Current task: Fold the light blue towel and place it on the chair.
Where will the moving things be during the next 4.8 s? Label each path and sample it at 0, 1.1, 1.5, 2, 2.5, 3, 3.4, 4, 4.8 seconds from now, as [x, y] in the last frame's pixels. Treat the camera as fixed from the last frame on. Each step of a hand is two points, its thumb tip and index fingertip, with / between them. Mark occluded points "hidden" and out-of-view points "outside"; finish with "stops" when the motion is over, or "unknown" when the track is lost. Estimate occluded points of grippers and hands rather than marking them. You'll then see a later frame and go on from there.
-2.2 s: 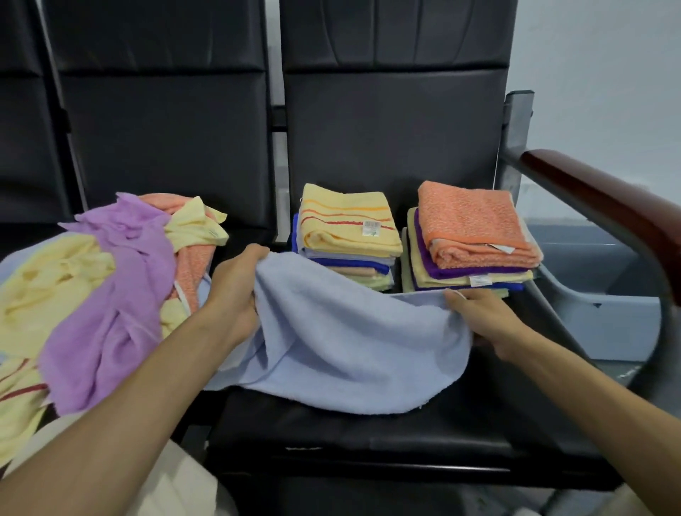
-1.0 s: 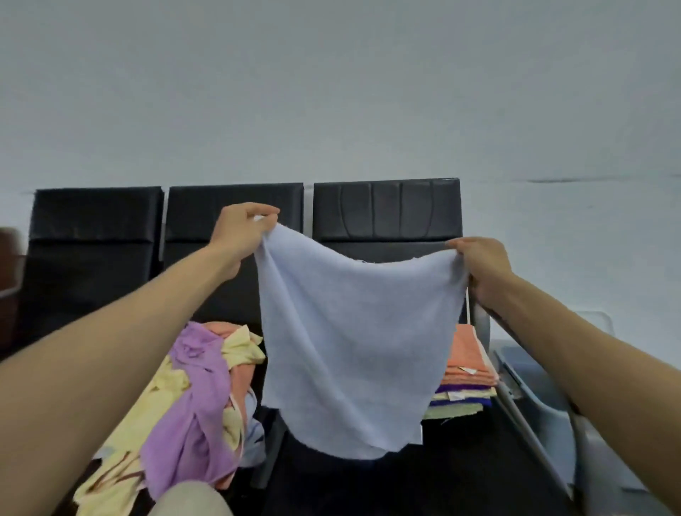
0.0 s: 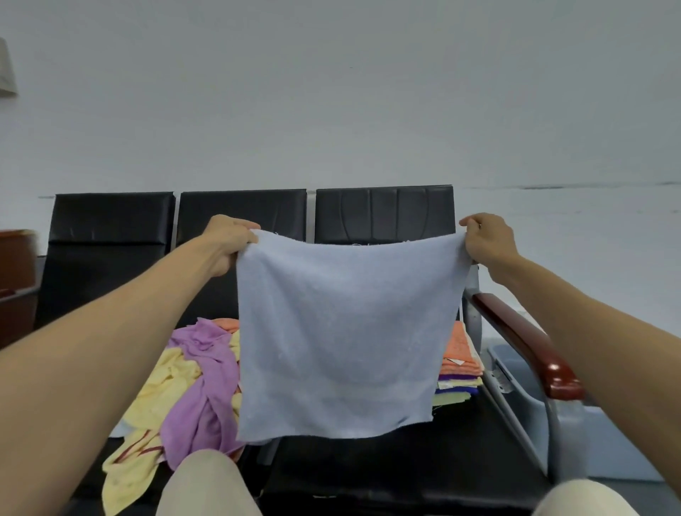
light blue towel: [346, 338] [361, 340] [369, 346] [375, 387] [369, 417] [370, 432] [372, 435] [386, 442] [423, 456]
left hand: [252, 246]/[260, 230] [259, 237]/[261, 240] [259, 243]/[266, 251] [279, 260]/[282, 264] [294, 360]/[298, 364] [296, 448]/[298, 454] [302, 429]/[286, 430] [337, 395]/[335, 402] [438, 412]/[438, 416]
right hand: [477, 222]/[461, 224] [455, 250]/[461, 264] [455, 245]/[464, 258] [449, 267]/[454, 270] [437, 352]/[445, 367] [458, 445]/[455, 437] [436, 439]/[454, 438] [426, 431]/[440, 435] [440, 407]/[442, 424]

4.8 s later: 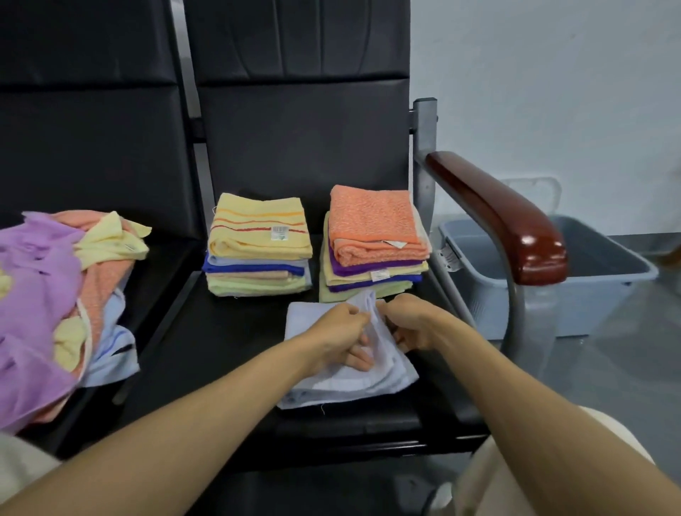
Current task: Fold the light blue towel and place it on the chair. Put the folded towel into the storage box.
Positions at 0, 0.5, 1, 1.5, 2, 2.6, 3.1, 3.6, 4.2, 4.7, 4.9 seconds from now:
light blue towel: [346, 367] [317, 354] [274, 279] [258, 193] [263, 217] [262, 220] [262, 220] [262, 220] [263, 221] [269, 261] [266, 264]
folded towel stack with yellow striped towel: [259, 245] [259, 245] [259, 245] [259, 245] [259, 245] [259, 245] [259, 245] [259, 245] [208, 235] [220, 239] [217, 242]
left hand: [366, 314]/[367, 318] [254, 314]/[272, 308] [226, 283]/[250, 285] [215, 175]/[216, 173] [225, 207]/[221, 202] [137, 149]/[149, 142] [197, 181]/[200, 183] [186, 198]/[184, 197] [233, 186]/[220, 221] [256, 218]/[231, 251] [249, 226]/[228, 258]
right hand: [370, 306]/[371, 328] [324, 305]/[346, 298] [275, 239]/[282, 223] [288, 186]/[279, 169] [292, 211]/[302, 196] [310, 168]/[307, 164] [282, 186]/[282, 178] [271, 195]/[277, 197] [285, 194]/[320, 207] [282, 224]/[310, 251] [270, 220]/[302, 258]

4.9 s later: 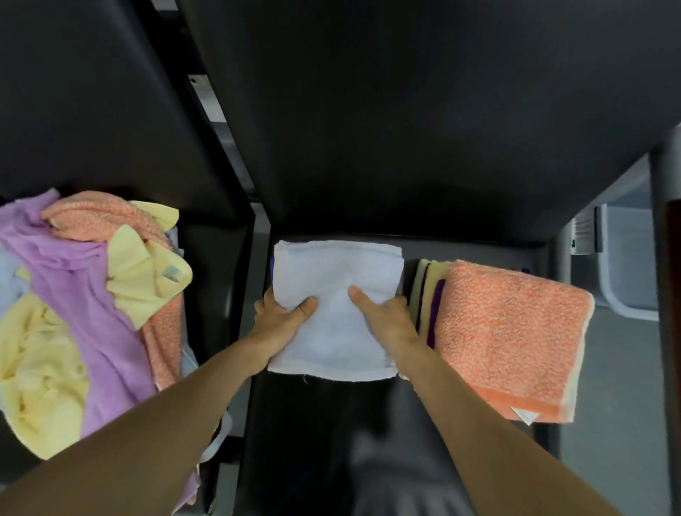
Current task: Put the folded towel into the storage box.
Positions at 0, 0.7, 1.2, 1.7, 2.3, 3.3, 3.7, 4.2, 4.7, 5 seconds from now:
light blue towel: [336, 309] [317, 311] [311, 316] hidden hidden outside [665, 228] [586, 232] [610, 225] [610, 230]
folded towel stack with yellow striped towel: [272, 270] [270, 381] [284, 474] hidden hidden outside [636, 193] [621, 216] [608, 236] [601, 247]
left hand: [317, 294]/[288, 281] [288, 306]/[297, 308] [240, 317]/[270, 299] unknown
right hand: [345, 283]/[381, 297] [312, 305]/[338, 309] [329, 382]/[342, 320] unknown

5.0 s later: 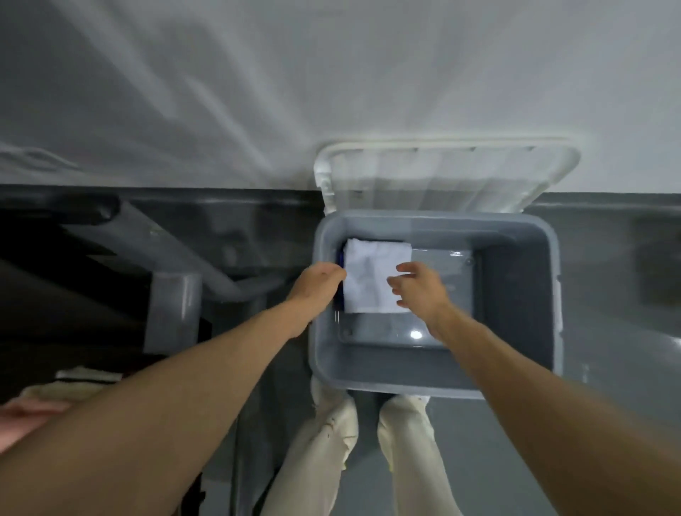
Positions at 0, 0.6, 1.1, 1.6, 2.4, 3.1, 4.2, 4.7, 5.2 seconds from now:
folded towel stack with orange top: [37, 410] [37, 410] [37, 410] [37, 410] [85, 452] [37, 497] outside [391, 372] [483, 308]
left hand: [343, 273]/[346, 281] [284, 489]/[310, 487] unknown
right hand: [387, 282]/[394, 272] outside/[486, 448] unknown

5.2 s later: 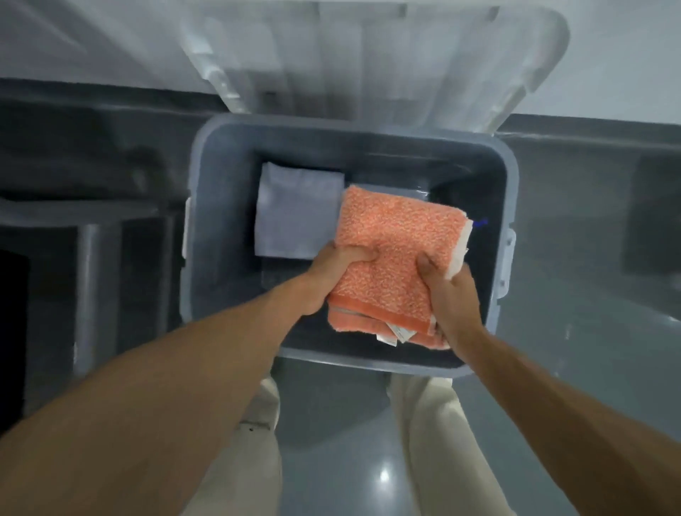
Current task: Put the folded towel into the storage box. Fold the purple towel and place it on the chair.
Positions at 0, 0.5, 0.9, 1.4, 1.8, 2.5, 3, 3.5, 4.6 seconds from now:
folded towel stack with orange top: [396, 266] [401, 222] [405, 221] [384, 228] stops
left hand: [381, 257]/[374, 250] [388, 212]/[378, 210] [387, 223]/[376, 218] [221, 213]/[230, 215] unknown
right hand: [415, 249]/[431, 251] [412, 215]/[425, 216] [418, 231]/[440, 222] [331, 234]/[334, 214] unknown

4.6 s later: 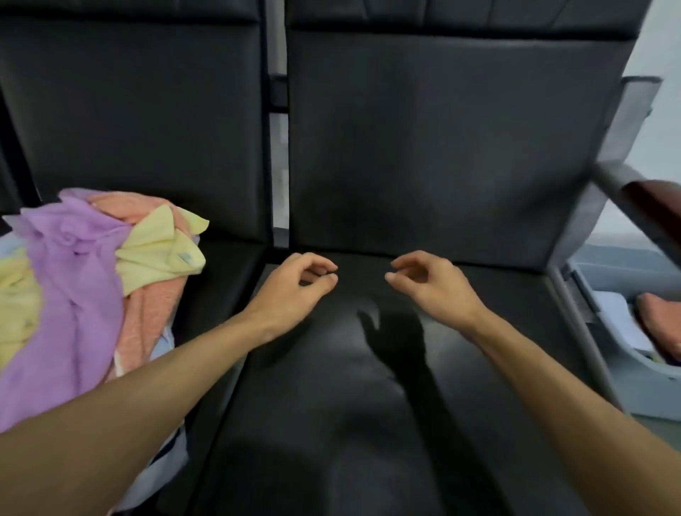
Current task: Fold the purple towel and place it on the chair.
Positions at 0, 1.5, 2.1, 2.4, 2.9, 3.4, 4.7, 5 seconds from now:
purple towel: [72, 309] [65, 381] [95, 400] [250, 499] outside outside [359, 453] [353, 411]
left hand: [336, 275]/[340, 268] outside outside [169, 405]/[160, 417] [407, 446]/[446, 409] [395, 471]/[378, 440] [225, 286]/[293, 278] unknown
right hand: [386, 274]/[390, 266] [26, 407]/[54, 372] [68, 378]/[45, 361] outside [519, 426]/[462, 506] [421, 483]/[424, 453] [531, 324]/[556, 274] unknown

